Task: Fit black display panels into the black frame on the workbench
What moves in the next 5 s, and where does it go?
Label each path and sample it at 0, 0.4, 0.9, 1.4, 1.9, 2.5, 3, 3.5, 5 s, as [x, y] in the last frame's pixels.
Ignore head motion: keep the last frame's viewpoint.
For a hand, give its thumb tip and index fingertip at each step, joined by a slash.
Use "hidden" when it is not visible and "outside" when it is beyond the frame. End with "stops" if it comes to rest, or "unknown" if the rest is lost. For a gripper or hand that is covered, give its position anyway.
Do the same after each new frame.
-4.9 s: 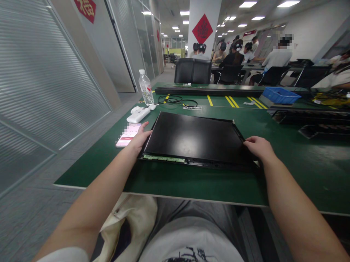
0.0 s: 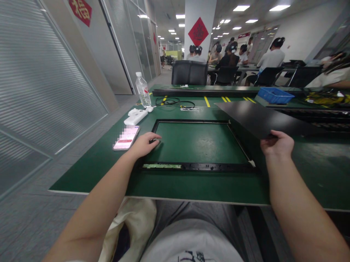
black display panel: [258, 119] [225, 117] [196, 131] [188, 131] [187, 133] [191, 137] [192, 137] stops
left hand: [160, 141]/[161, 140] [147, 124]/[150, 125] [143, 127]/[147, 123] [140, 127]/[145, 121] [142, 128]/[145, 124] [149, 132]/[151, 127] [152, 133]/[154, 129] [154, 136]/[156, 132] [157, 135]/[157, 132]
right hand: [271, 133]/[276, 127] [273, 129]/[272, 122] [244, 136]/[241, 133] [237, 138]/[237, 138] [240, 138]/[239, 133] [243, 139]/[239, 134] [244, 139]/[241, 134] [243, 139]/[240, 136] [240, 139]/[239, 140]

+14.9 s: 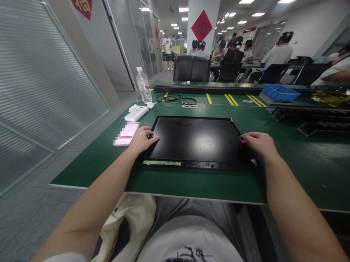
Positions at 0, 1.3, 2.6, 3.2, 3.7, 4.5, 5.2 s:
left hand: [159, 137]/[155, 137] [159, 138]/[154, 137] [159, 138]/[155, 137] [159, 138]/[157, 134] [160, 157]/[166, 143] [157, 159]/[167, 142] [156, 158]/[168, 144]
right hand: [244, 138]/[241, 138] [244, 138]/[241, 138] [244, 137]/[241, 139] [245, 138]/[241, 139] [245, 138]/[241, 138] [233, 142]/[229, 140] [233, 142]/[229, 141]

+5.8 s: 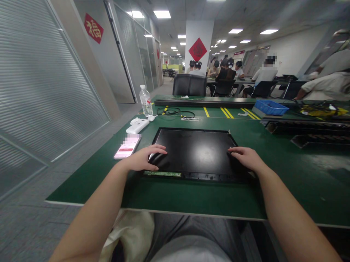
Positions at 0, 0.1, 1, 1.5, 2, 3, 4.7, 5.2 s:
black display panel: [195, 151] [196, 150] [196, 149] [197, 149] [196, 148] [196, 150] [202, 138] [251, 130]
left hand: [157, 168]/[167, 155] [158, 167]/[166, 154] [155, 150]/[156, 142] [152, 151]/[156, 142] [153, 149]/[153, 139] [157, 152]/[159, 140] [147, 129]/[156, 131] [158, 144]/[153, 140]
right hand: [231, 154]/[227, 152] [232, 154]/[228, 152] [240, 150]/[238, 148] [238, 153]/[236, 151] [238, 153]/[236, 151] [238, 153]/[236, 151] [250, 142]/[248, 138] [269, 141]/[276, 139]

